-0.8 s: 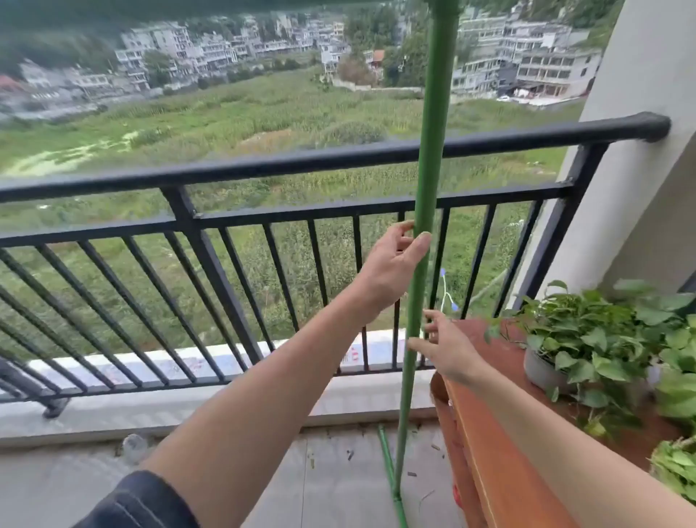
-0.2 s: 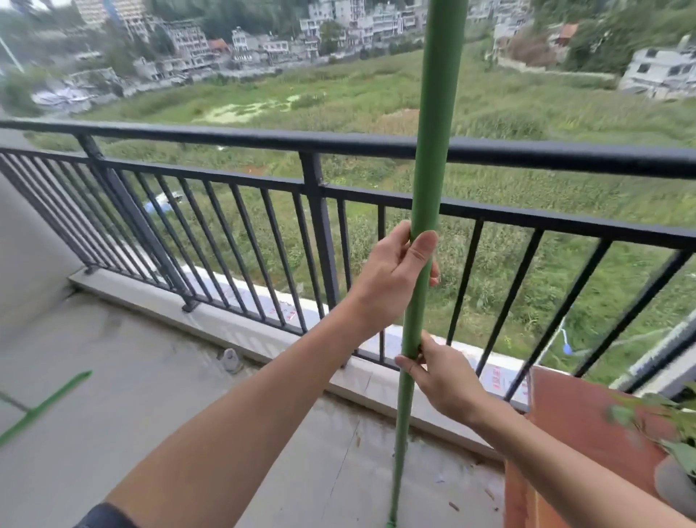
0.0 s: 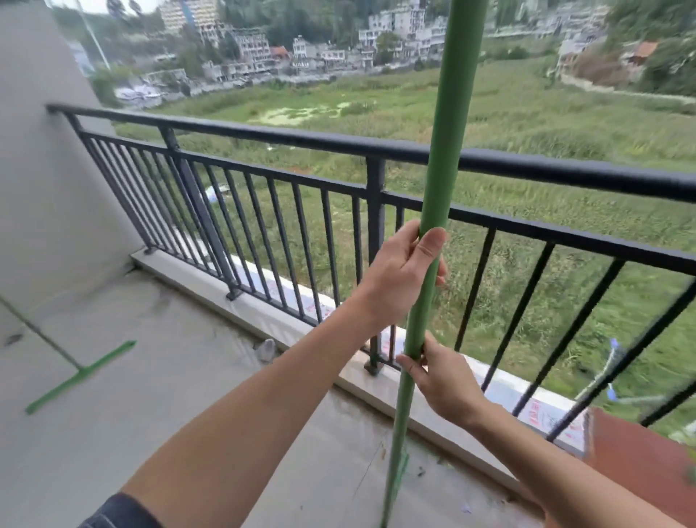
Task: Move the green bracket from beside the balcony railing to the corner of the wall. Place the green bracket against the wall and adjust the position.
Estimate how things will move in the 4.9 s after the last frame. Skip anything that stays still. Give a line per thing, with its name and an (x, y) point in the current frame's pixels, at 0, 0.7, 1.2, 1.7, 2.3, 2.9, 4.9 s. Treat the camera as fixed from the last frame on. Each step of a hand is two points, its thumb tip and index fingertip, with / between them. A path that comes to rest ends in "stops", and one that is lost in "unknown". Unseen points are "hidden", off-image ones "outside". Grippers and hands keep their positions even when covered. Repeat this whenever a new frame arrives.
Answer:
green pipe bracket frame: (427, 267) (170, 249) (91, 215) (67, 195) (134, 190) (170, 181) outside
left hand: (441, 228)/(443, 247) (140, 215)/(165, 228) (62, 185)/(86, 199) (38, 184)/(50, 193) (109, 163)/(119, 172) (150, 150)/(158, 155) outside
right hand: (397, 355)/(407, 353) (176, 331)/(191, 327) (107, 287)/(126, 283) (81, 276)/(100, 279) (139, 246)/(151, 245) (173, 225)/(187, 225) outside

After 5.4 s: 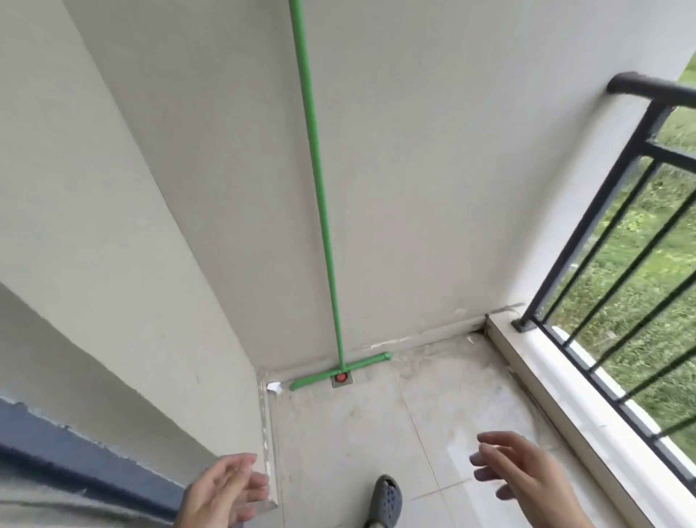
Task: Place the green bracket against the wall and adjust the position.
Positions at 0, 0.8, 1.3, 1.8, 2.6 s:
green pipe bracket frame: (320, 196) (320, 196) (364, 168) (452, 165) (544, 160)
left hand: (251, 470)/(258, 468) (297, 148)/(298, 147) (338, 130)/(336, 138) (422, 112)/(415, 121) (546, 107)/(538, 114)
right hand: (482, 452)/(475, 448) (334, 216)/(335, 219) (330, 196)/(339, 202) (402, 179)/(410, 185) (508, 170)/(514, 175)

